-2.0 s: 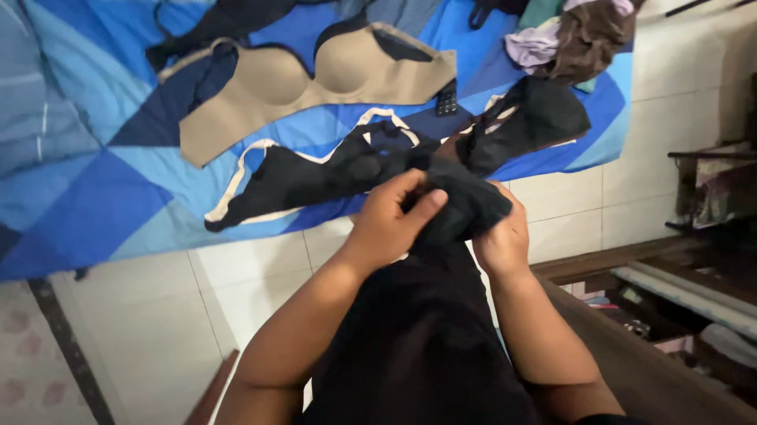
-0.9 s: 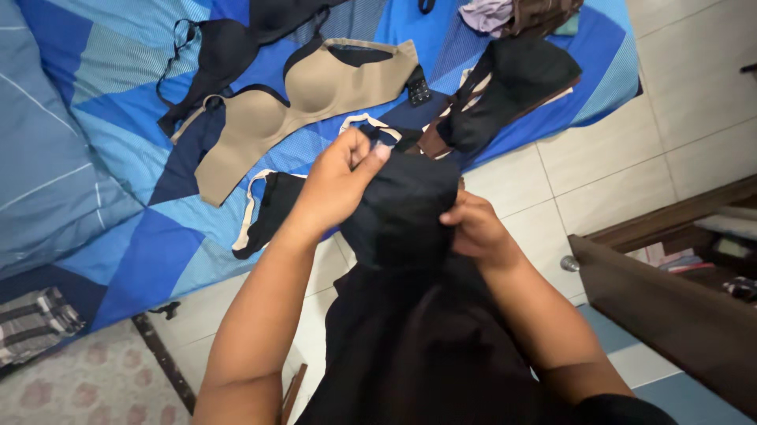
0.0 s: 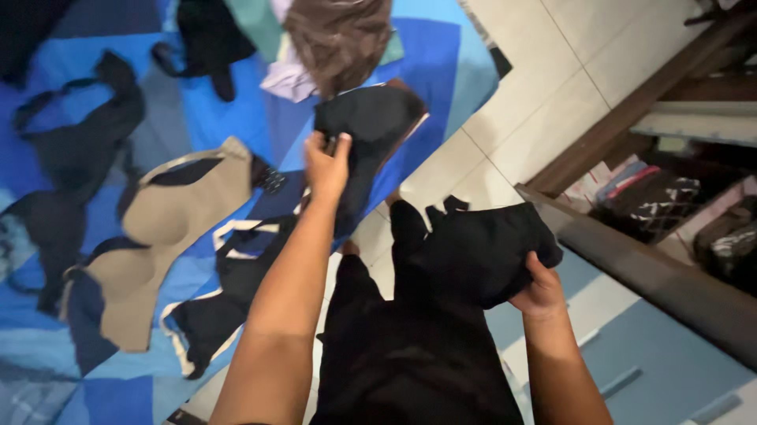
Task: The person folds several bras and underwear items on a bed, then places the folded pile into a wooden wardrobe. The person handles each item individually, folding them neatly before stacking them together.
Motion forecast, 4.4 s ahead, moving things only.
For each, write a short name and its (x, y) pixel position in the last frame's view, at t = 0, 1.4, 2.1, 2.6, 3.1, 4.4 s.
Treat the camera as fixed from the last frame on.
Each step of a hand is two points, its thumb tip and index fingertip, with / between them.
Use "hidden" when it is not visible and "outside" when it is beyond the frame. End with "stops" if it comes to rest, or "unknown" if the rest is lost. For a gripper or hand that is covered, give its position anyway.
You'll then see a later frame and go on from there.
black bra: (485, 254) (419, 135) (361, 227) hidden hidden hidden
stack of folded black, brown and cream bras: (369, 130) (371, 191) (327, 293) (369, 176) (371, 120) (372, 119)
left hand: (349, 137)/(324, 130) (359, 242)/(376, 221) (345, 159)/(380, 185) (304, 184)/(344, 195) (270, 197)/(279, 208) (246, 310)/(253, 299)
right hand: (534, 253)/(509, 232) (417, 204)/(411, 182) (365, 325)/(338, 286) (431, 148)/(403, 135) (426, 108)/(408, 100) (372, 227)/(373, 226)

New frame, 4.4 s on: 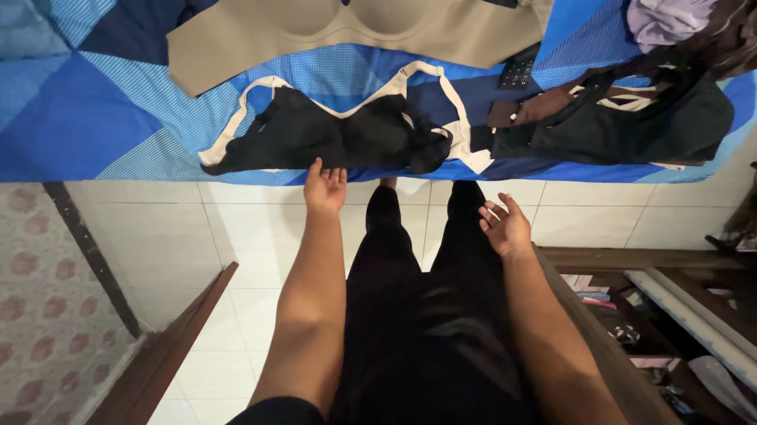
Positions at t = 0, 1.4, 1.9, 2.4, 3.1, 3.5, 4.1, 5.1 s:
stack of folded black, brown and cream bras: (639, 122) (639, 122) (639, 122) (639, 122) (639, 122) (643, 113) outside (700, 191)
black bra: (334, 139) (489, 241) (461, 232) (518, 233) outside outside (601, 195) hidden
left hand: (315, 158)/(322, 153) (492, 308)/(506, 262) (515, 248)/(489, 226) (614, 210)/(566, 204) (554, 148)/(550, 155) (589, 130)/(597, 130) (672, 123)/(683, 113) (585, 259)/(568, 218)
right hand: (507, 196)/(497, 193) (544, 268)/(515, 255) (532, 286)/(496, 226) (580, 280)/(550, 240) outside outside (644, 210)/(630, 187) (650, 220)/(672, 175)

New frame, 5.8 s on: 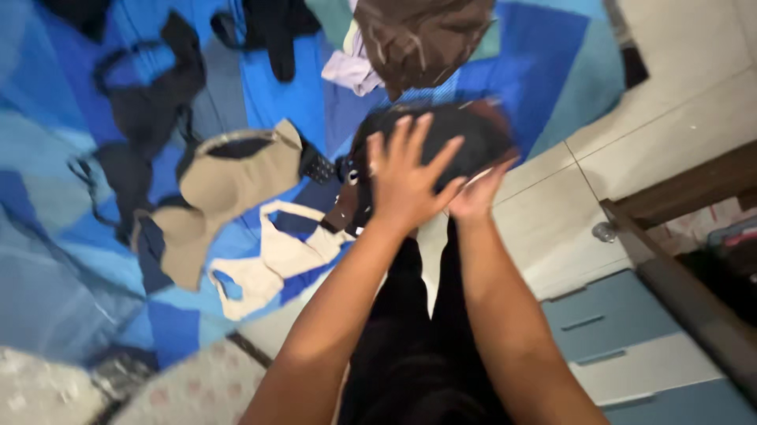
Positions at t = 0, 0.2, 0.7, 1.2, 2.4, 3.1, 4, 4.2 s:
stack of folded black, brown and cream bras: (432, 148) (446, 135) (437, 145) stops
cream bra: (274, 262) (274, 262) (274, 262) (291, 255) (233, 372) outside outside outside
left hand: (463, 179)/(457, 136) (505, 145)/(497, 109) (318, 263)/(325, 261) (271, 270)/(283, 256) (166, 420)/(187, 382) (238, 423)/(244, 406) (250, 409)/(264, 411) (234, 411)/(246, 417)
right hand: (517, 152)/(479, 121) (547, 126)/(522, 104) (573, 138)/(530, 140) (428, 245)/(424, 249) (298, 345)/(303, 340) outside/(253, 420) outside outside

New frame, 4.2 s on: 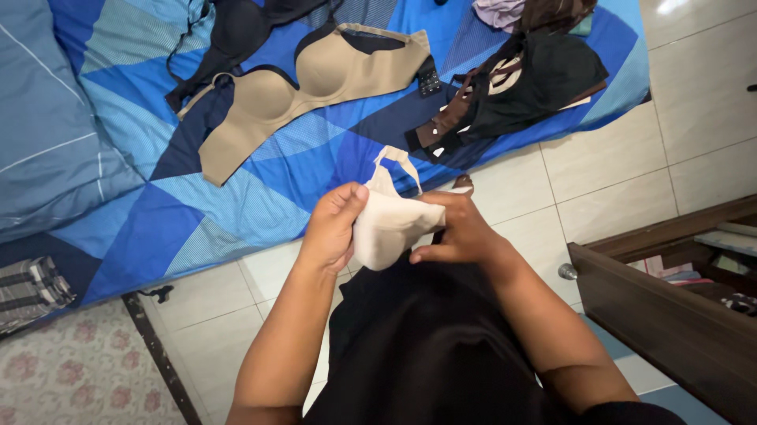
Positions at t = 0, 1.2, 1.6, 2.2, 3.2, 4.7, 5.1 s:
stack of folded black, brown and cream bras: (535, 80) (535, 80) (535, 80) (535, 80) (535, 80) (525, 97) (566, 68)
cream bra: (393, 224) (386, 208) (392, 224) (450, 195) (711, 157) (575, 88) (610, 48)
left hand: (364, 191)/(373, 202) (358, 213)/(360, 208) (364, 208)/(351, 211) (393, 222)/(400, 215) (519, 129)/(537, 141) (505, 140)/(532, 147) (524, 138)/(512, 68)
right hand: (411, 262)/(411, 222) (420, 207)/(421, 195) (425, 224)/(406, 206) (518, 155)/(476, 151) outside/(724, 161) (534, 169)/(521, 149) (538, 127)/(542, 85)

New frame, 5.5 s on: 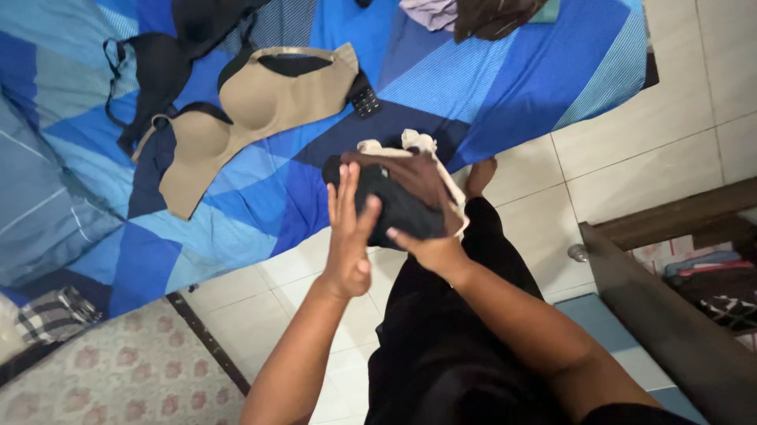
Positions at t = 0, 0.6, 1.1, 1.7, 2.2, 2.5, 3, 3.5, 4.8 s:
stack of folded black, brown and cream bras: (400, 198) (400, 215) (453, 112) (456, 94) stops
black sports bra: outside outside outside outside outside (120, 50) (255, 211) (252, 186) (185, 146)
left hand: (364, 263)/(369, 192) (324, 183)/(378, 201) (365, 118)/(376, 137) outside outside (121, 146)/(113, 133) (262, 216)/(282, 177) (220, 189)/(228, 168) (225, 201)/(206, 160)
right hand: (383, 229)/(397, 168) (457, 219)/(422, 192) (518, 104)/(491, 102) (534, 137)/(534, 138) (537, 53)/(551, 37) (318, 99)/outside (314, 141)/(312, 92) (360, 139)/(358, 126) (247, 12)/(227, 2)

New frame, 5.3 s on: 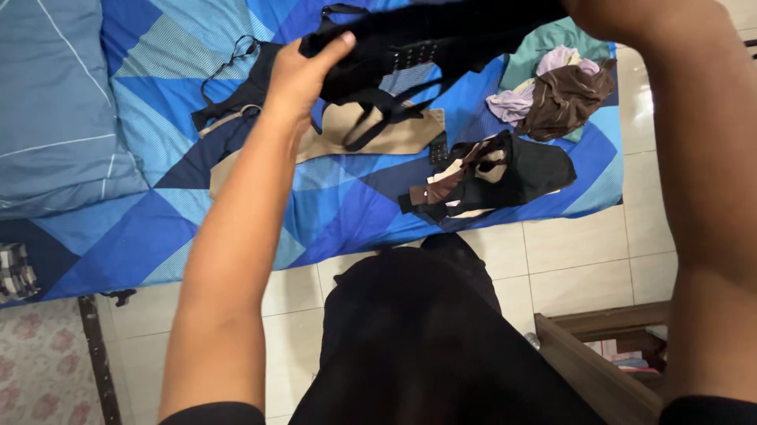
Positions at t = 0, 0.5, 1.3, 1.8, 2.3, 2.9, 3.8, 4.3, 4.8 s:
black sports bra: (432, 41) outside outside outside outside outside outside outside hidden
teal underwear: (550, 41) (550, 41) (550, 41) (550, 41) (550, 41) (550, 41) (595, 40) outside hidden
bunch of brown and lilac underwear: (558, 94) (558, 94) (558, 94) (558, 94) (558, 94) (558, 94) (569, 145) (565, 123) (549, 121)
left hand: (342, 53)/(342, 50) outside/(297, 1) outside outside outside (407, 39)/(406, 34) (556, 75)/(548, 67) outside (515, 12)/(506, 7)

